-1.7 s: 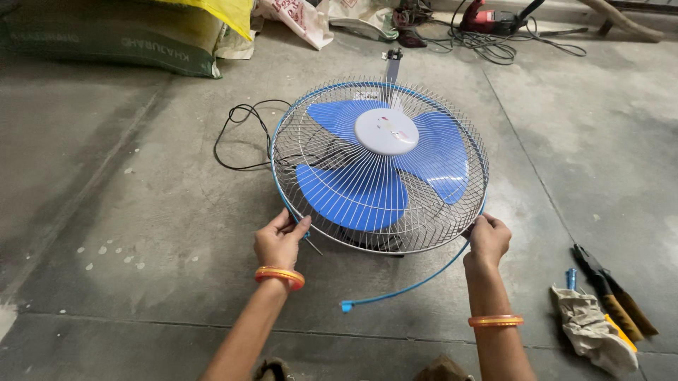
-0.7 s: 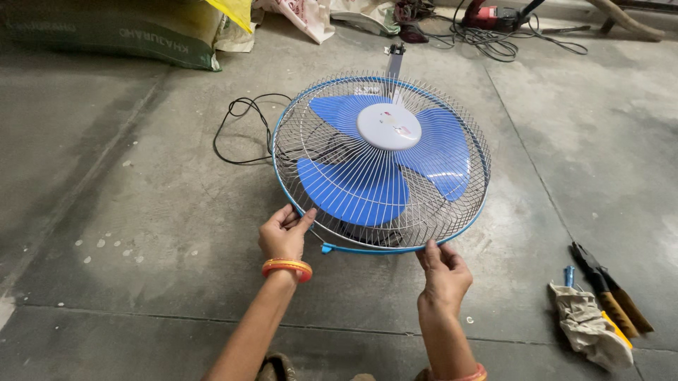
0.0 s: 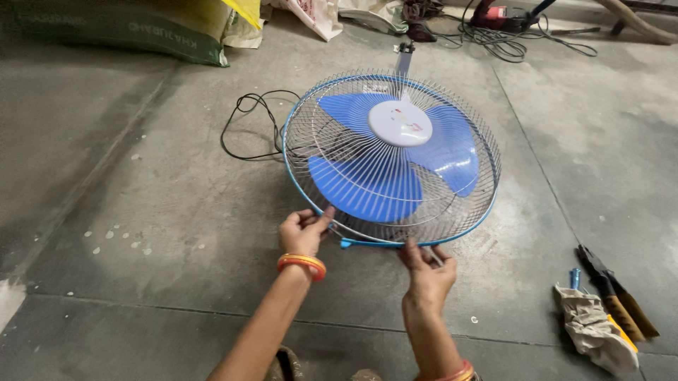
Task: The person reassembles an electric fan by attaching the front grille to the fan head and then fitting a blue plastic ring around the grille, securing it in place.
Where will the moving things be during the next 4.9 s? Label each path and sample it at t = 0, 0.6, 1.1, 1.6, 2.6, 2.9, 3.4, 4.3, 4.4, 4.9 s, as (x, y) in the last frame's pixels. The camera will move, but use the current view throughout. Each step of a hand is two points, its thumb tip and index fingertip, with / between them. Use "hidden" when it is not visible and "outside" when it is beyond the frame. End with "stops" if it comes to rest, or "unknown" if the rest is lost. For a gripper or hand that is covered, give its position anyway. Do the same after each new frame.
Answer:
left hand: (330, 209)/(317, 211) (360, 219)/(344, 225) (356, 224)/(343, 228) (357, 231)/(342, 234) (355, 228)/(345, 232) (355, 228)/(346, 229) (352, 226)/(347, 228) (360, 220)/(350, 222) (358, 221)/(350, 222) (343, 223)/(335, 222)
right hand: (411, 242)/(430, 244) (437, 241)/(437, 245) (433, 243)/(435, 247) (435, 244)/(435, 248) (431, 246)/(430, 248) (432, 244)/(428, 246) (431, 243)/(427, 244) (436, 236)/(437, 238) (436, 236)/(437, 238) (446, 239)/(446, 240)

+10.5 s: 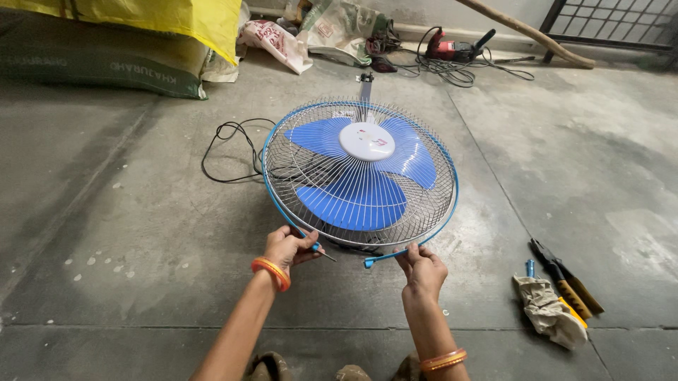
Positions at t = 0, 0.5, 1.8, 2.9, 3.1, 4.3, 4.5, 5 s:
left hand: (316, 232)/(309, 234) (314, 231)/(307, 232) (319, 233)/(311, 234) (321, 235)/(313, 236) (321, 237)/(314, 239) (334, 236)/(325, 237) stops

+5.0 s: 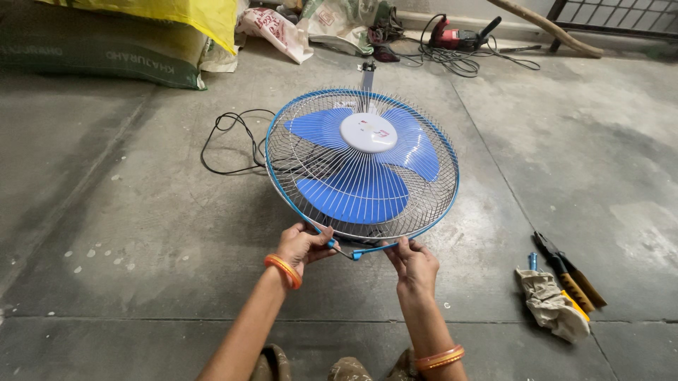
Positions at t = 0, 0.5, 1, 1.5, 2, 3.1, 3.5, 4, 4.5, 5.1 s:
right hand: (404, 239)/(401, 240) (404, 238)/(401, 240) (371, 248)/(372, 249) (365, 251)/(365, 251) (373, 243)/(373, 242) (362, 241)/(361, 244) (361, 242)/(359, 244) (353, 240)/(354, 240) (373, 239)/(368, 245) (382, 245)/(371, 246)

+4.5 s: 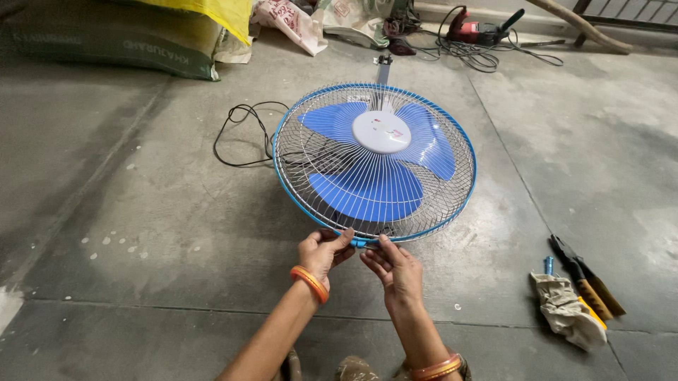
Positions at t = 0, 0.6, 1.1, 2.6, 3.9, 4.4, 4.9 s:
blue plastic ring: (374, 164) (373, 164) (373, 165) (372, 172) (377, 160) (377, 148) (378, 138)
left hand: (350, 229)/(342, 234) (346, 229)/(340, 235) (325, 218)/(329, 240) (287, 147)/(291, 154) (286, 111)/(291, 113) (284, 112)/(289, 110) (286, 109)/(291, 106)
right hand: (385, 238)/(379, 244) (394, 245)/(383, 245) (415, 238)/(394, 248) (484, 183)/(474, 184) (473, 145)/(470, 143) (477, 143)/(474, 141) (476, 132)/(467, 131)

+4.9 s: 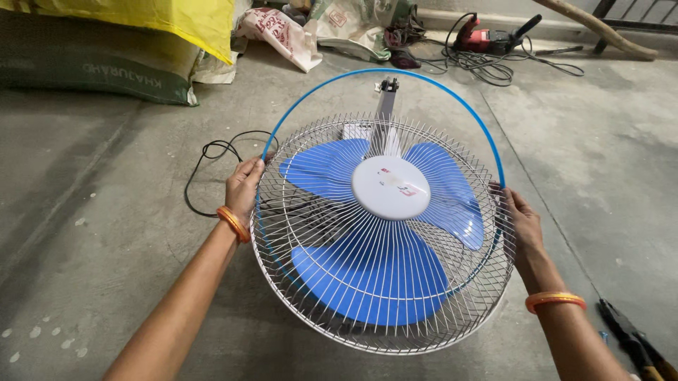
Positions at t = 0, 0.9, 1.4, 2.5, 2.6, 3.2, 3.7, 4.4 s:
blue plastic ring: (380, 197) (380, 213) (378, 200) (379, 200) (379, 204) (379, 225) (379, 228) (379, 231)
left hand: (262, 161)/(269, 156) (263, 161)/(269, 155) (263, 162)/(271, 154) (264, 159)/(271, 154) (264, 158)/(269, 154) (261, 165)/(262, 165) (260, 166)/(263, 166) (251, 201)/(251, 191)
right hand: (507, 192)/(494, 187) (502, 196)/(493, 195) (504, 191)/(490, 187) (503, 186)/(488, 184) (501, 185)/(490, 184) (496, 192)/(491, 197) (495, 194)/(490, 198) (515, 215)/(501, 208)

